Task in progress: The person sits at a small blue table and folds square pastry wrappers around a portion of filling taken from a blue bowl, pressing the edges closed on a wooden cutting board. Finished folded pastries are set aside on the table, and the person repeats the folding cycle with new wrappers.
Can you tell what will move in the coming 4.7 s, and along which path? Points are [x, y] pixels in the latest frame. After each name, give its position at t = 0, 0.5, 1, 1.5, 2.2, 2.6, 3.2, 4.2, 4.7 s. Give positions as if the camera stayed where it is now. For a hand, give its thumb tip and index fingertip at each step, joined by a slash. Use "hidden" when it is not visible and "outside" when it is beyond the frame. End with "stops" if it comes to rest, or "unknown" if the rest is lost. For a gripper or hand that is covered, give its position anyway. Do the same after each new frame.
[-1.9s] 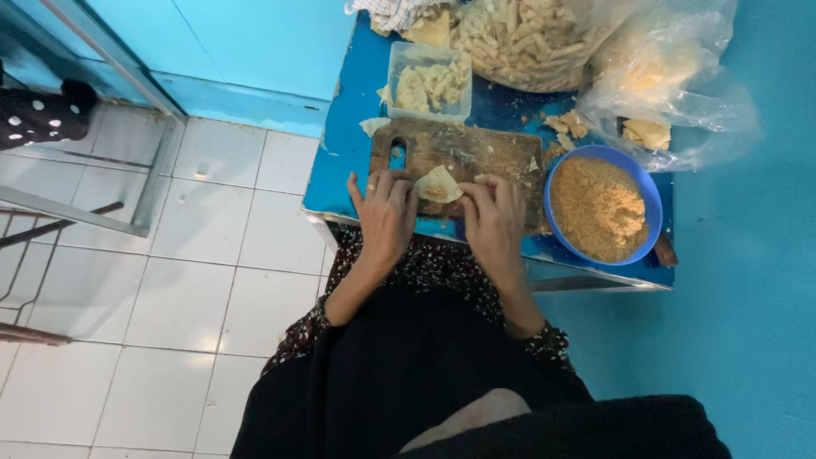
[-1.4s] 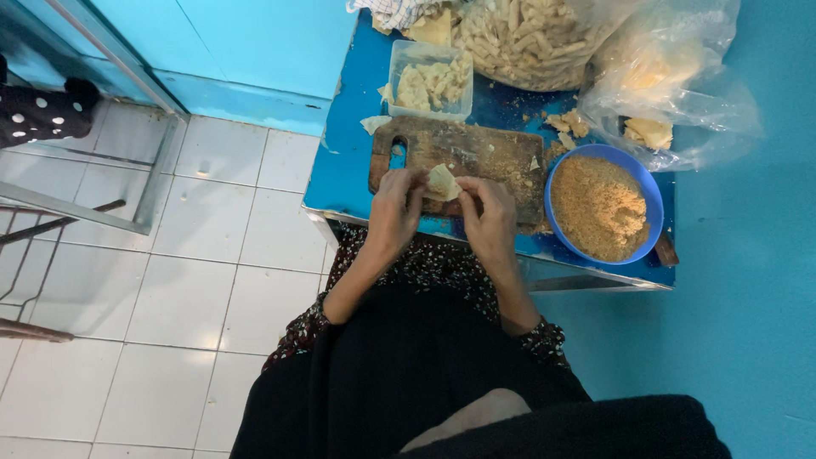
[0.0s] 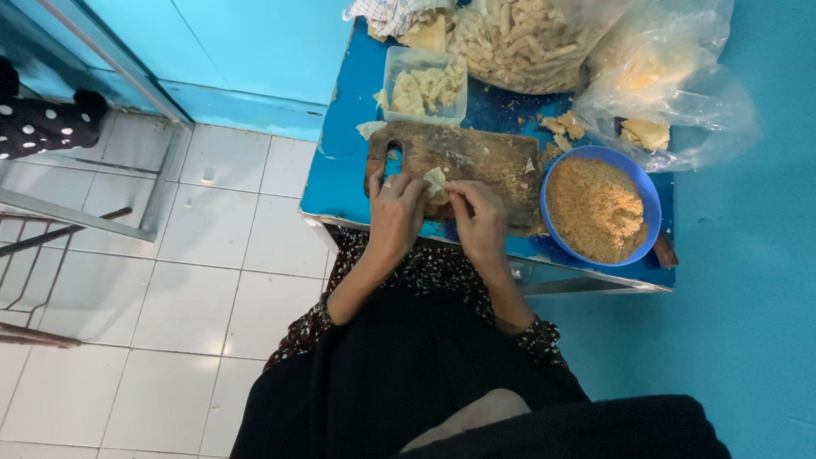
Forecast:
left hand: [424, 192]/[425, 187] [416, 204]/[422, 192] [426, 190]/[421, 178] [426, 191]/[423, 182] [424, 197]/[422, 189] [430, 171]/[418, 152] [407, 160]/[407, 141] [418, 191]/[413, 183] [418, 192]/[413, 185]
right hand: [450, 193]/[448, 184] [447, 191]/[446, 181] [439, 189]/[448, 183] [437, 192]/[445, 184] [439, 197]/[447, 191] [449, 168]/[455, 162] [443, 178]/[439, 168] [429, 184]/[436, 181] [428, 190]/[432, 181]

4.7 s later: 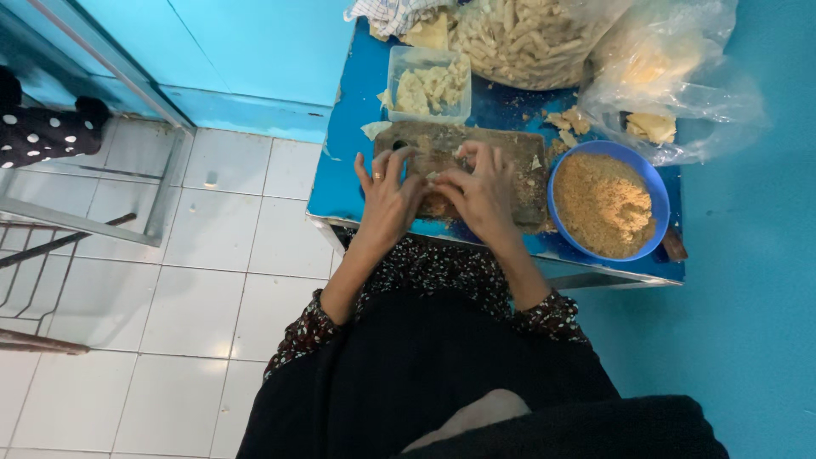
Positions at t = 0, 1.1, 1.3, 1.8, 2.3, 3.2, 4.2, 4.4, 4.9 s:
single pale pastry wrapper with filling: [431, 181] [432, 183] [431, 177] [428, 186] [454, 209] [471, 191] hidden hidden hidden
left hand: [424, 191]/[418, 184] [420, 178]/[422, 164] [406, 168]/[402, 141] [397, 185]/[397, 166] [451, 200]/[444, 193] [396, 275]/[403, 252] [380, 165]/[371, 143] [339, 173]/[334, 153] [360, 176]/[361, 165]
right hand: [434, 190]/[438, 181] [441, 180]/[447, 178] [441, 165]/[449, 167] [433, 195]/[439, 190] [461, 214]/[454, 208] [475, 200]/[481, 183] outside [705, 113]/[690, 109] [638, 119]/[646, 111]

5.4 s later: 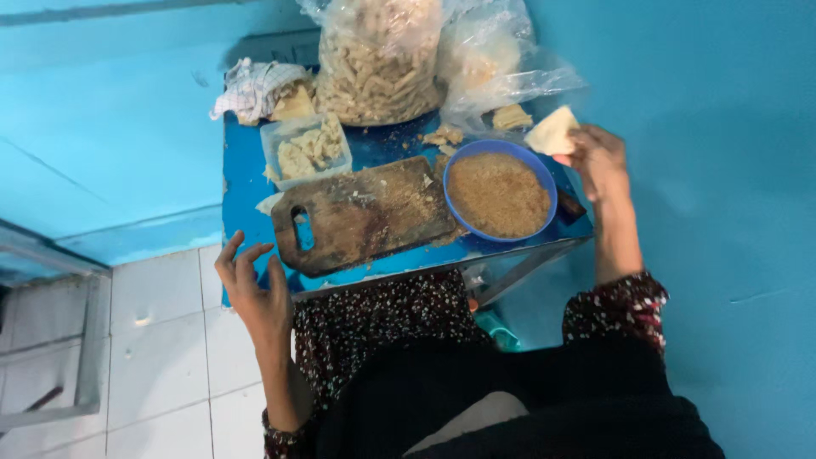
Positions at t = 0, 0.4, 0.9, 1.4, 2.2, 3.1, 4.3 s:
small stack of pastry wrappers: [552, 133] [420, 216] [424, 179] [321, 268] [460, 180] [441, 242] [353, 231]
left hand: [273, 259]/[267, 247] [302, 256]/[299, 249] [323, 269]/[312, 245] [310, 264]/[309, 238] [317, 261]/[308, 238] [318, 275]/[309, 255] [360, 242]/[357, 229]
right hand: [570, 128]/[563, 127] [433, 216]/[432, 203] [425, 183]/[429, 168] [344, 283]/[325, 272] [476, 168]/[459, 172] [459, 223]/[443, 214] [376, 222]/[373, 217]

